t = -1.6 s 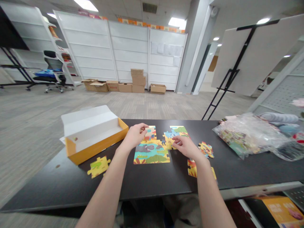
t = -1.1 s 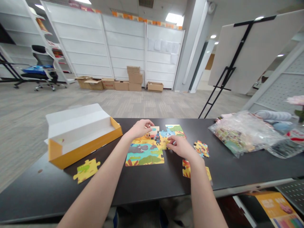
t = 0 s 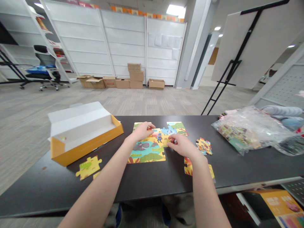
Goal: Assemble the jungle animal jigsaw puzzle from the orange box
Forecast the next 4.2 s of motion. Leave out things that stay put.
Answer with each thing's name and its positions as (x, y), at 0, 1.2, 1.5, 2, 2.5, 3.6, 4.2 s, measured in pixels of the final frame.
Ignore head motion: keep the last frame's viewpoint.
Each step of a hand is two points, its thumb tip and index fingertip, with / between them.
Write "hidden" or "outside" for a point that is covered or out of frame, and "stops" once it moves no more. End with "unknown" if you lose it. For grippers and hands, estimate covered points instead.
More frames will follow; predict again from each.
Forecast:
sky and red edge puzzle piece: (156, 133) (150, 123) (156, 125) stops
left hand: (152, 131)/(155, 129) (153, 128)/(153, 119) (157, 129)/(158, 120) (157, 129)/(156, 124) (154, 126)/(153, 126) (151, 125)/(153, 125) (151, 125)/(153, 124)
right hand: (169, 143)/(168, 141) (169, 143)/(168, 142) (169, 143)/(168, 142) (170, 143)/(169, 142) (170, 143)/(169, 142) (187, 135)/(186, 135) (202, 144)/(207, 142)

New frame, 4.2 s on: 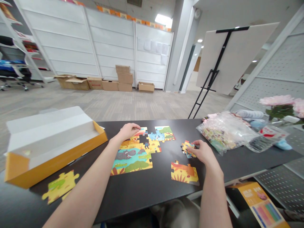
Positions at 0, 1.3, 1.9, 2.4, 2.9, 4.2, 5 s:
blue elephant puzzle piece: (190, 152) (190, 153) (187, 150) (189, 152) (191, 151) (149, 126) (150, 129)
orange and green edge puzzle piece: hidden (183, 143) (161, 167) (161, 167) hidden hidden hidden
left hand: (139, 130)/(141, 130) (139, 130)/(141, 130) (139, 130)/(141, 130) (165, 175)/(169, 161) (167, 190)/(170, 176) (104, 160)/(110, 151) (116, 158)/(118, 150)
right hand: (188, 147)/(192, 145) (184, 144)/(185, 142) (184, 153)/(186, 149) (194, 147)/(189, 145) (188, 154)/(189, 147) (153, 126)/(153, 122) (155, 128)/(153, 125)

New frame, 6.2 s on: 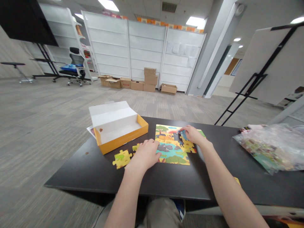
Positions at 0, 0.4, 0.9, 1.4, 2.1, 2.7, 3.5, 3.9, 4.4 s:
multicolored animal puzzle piece: (212, 155) (212, 155) (212, 155) (213, 155) (229, 155) stops
orange lion body puzzle section: (220, 178) (220, 178) (220, 178) (220, 178) (223, 177) (213, 164) (212, 161) stops
yellow and green puzzle piece: (122, 159) (122, 159) (122, 159) (122, 159) (122, 159) (122, 159) (124, 158) (123, 157) (125, 153)
left hand: (159, 152)/(159, 147) (160, 151)/(160, 146) (158, 152)/(159, 145) (160, 150)/(160, 144) (159, 149)/(159, 143) (160, 147)/(161, 143) (130, 156)/(131, 156) (115, 160)/(118, 154) (123, 162)/(122, 146)
right hand: (186, 131)/(180, 131) (198, 131)/(195, 129) (216, 155)/(212, 154) (218, 162)/(214, 158) (228, 188)/(223, 173) (216, 169)/(208, 159) (213, 168)/(208, 159) stops

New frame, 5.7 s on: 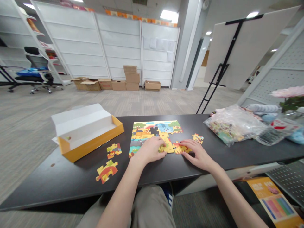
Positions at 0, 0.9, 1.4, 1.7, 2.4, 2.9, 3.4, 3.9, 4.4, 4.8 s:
orange and green edge puzzle piece: (114, 150) (114, 150) (114, 150) (114, 150) (114, 150) (114, 150) (114, 150) (115, 150) (118, 141) (155, 137)
left hand: (165, 152)/(166, 148) (169, 153)/(169, 147) (168, 152)/(171, 149) (168, 153)/(171, 149) (171, 153)/(175, 147) (170, 151)/(170, 149) (170, 153)/(171, 150) (113, 152)/(115, 145) (118, 146)/(116, 133) (155, 144)/(158, 128)
right hand: (184, 152)/(179, 145) (182, 151)/(176, 144) (183, 150)/(177, 144) (185, 150)/(178, 144) (185, 149)/(178, 143) (181, 150)/(178, 143) (189, 140)/(188, 137) (191, 138)/(192, 137) (192, 137)/(193, 136) (164, 135)/(163, 131)

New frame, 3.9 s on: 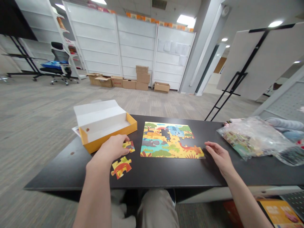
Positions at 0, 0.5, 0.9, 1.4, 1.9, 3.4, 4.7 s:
orange and green edge puzzle piece: (129, 147) (133, 139) (172, 140) (189, 135) (186, 139) (186, 140) (192, 140)
left hand: (127, 149)/(128, 142) (132, 144)/(131, 131) (170, 146)/(175, 131) (174, 148)/(175, 141) (174, 150)/(174, 148) (174, 153)/(172, 151) (173, 152)/(172, 151)
right hand: (206, 146)/(205, 144) (207, 145)/(206, 143) (180, 139)/(178, 135) (191, 134)/(191, 132) (186, 139)/(187, 136) (188, 136)/(187, 134) (195, 143)/(194, 139)

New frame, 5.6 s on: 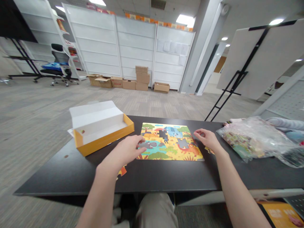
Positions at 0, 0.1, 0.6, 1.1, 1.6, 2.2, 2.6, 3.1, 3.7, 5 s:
lion face puzzle piece: (122, 172) (122, 172) (117, 170) (150, 151) (183, 147) (185, 144) (184, 144) (183, 145) stops
left hand: (145, 149)/(144, 144) (133, 159)/(130, 151) (115, 179)/(118, 163) (148, 157)/(152, 138) (180, 159)/(187, 142) (164, 157)/(166, 151) (162, 155)/(164, 150) (162, 157)/(162, 155) (162, 158)/(162, 154) (156, 163)/(153, 151)
right hand: (194, 133)/(195, 134) (195, 132)/(195, 134) (194, 132)/(193, 134) (187, 133)/(188, 135) (180, 151)/(182, 148) (182, 139)/(183, 137) (182, 140)/(182, 139) (181, 144)/(181, 143) (192, 133)/(192, 134) (209, 152)/(211, 144)

